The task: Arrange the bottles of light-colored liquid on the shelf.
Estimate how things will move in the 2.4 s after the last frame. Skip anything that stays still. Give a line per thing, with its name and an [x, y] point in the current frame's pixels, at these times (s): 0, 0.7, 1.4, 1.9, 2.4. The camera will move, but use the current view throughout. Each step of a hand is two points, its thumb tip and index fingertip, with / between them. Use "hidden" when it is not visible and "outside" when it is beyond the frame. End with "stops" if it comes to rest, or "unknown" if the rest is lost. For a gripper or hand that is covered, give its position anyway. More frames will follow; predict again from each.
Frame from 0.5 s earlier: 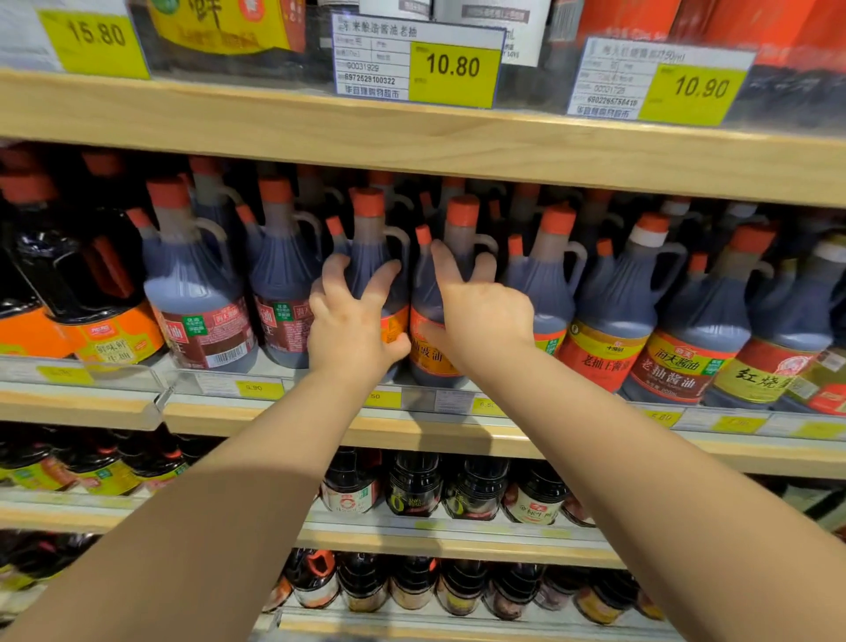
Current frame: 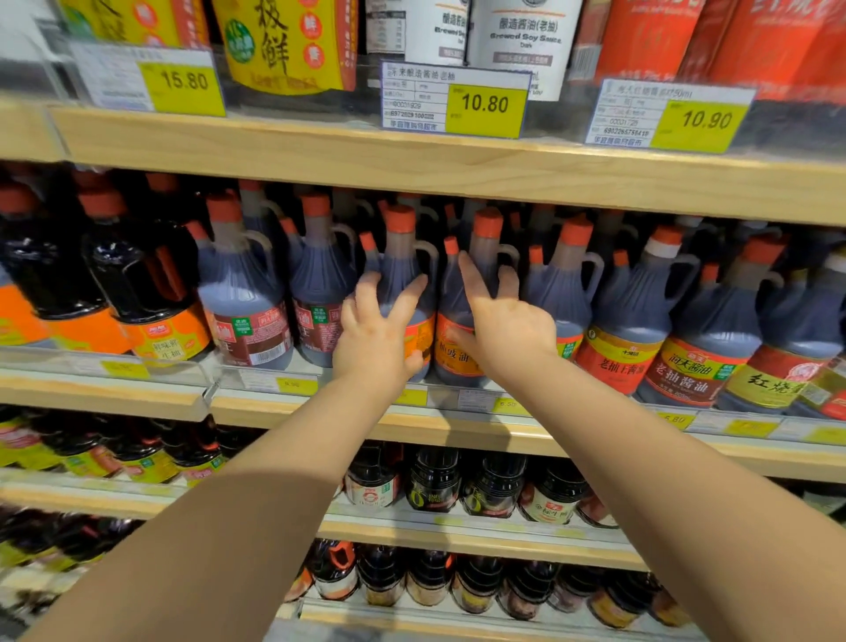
red-capped soy sauce jug with maroon label: [243, 297] [243, 290] [252, 281] stops
left hand: [419, 350]/[417, 274] [272, 337]/[251, 275] [282, 342]/[268, 276] [285, 335]/[275, 272] [281, 342]/[271, 272]
right hand: [451, 323]/[463, 249] [308, 306]/[309, 245] [302, 303]/[313, 221] [292, 309]/[304, 229] [295, 314]/[303, 238]

